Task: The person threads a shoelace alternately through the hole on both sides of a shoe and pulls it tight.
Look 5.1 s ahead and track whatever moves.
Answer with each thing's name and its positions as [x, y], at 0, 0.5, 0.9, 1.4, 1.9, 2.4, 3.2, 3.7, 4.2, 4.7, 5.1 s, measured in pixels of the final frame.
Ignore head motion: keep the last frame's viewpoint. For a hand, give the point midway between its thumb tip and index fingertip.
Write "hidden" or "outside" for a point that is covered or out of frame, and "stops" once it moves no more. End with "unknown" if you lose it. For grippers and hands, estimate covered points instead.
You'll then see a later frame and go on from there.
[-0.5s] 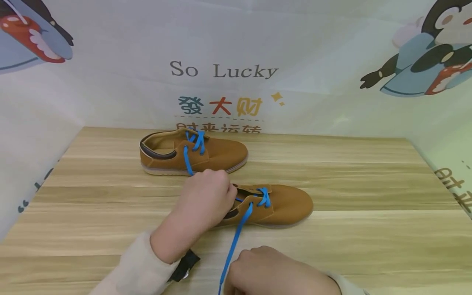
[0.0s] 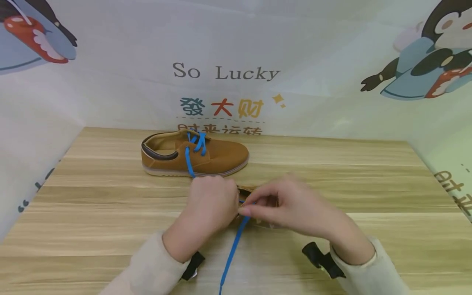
blue shoelace: [244, 223] [250, 212] stops
left hand: [224, 195] [227, 196] [234, 190] [232, 160] [213, 138] [242, 174] [244, 190] [245, 190] [241, 172] [246, 177] [237, 168]
right hand: [237, 213] [246, 184] [248, 183] [248, 188] [248, 192] [249, 183] [248, 181] [247, 179] [245, 173] [244, 167] [248, 171]

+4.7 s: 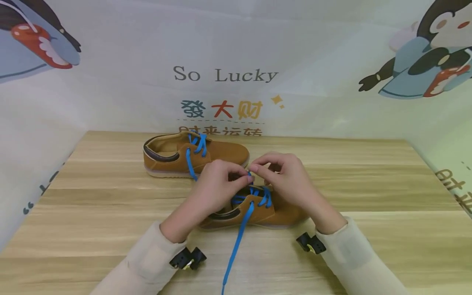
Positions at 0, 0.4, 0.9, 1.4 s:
left hand: [246, 177] [238, 168] [219, 154] [204, 147]
right hand: [244, 167] [248, 171] [248, 175] [248, 177]

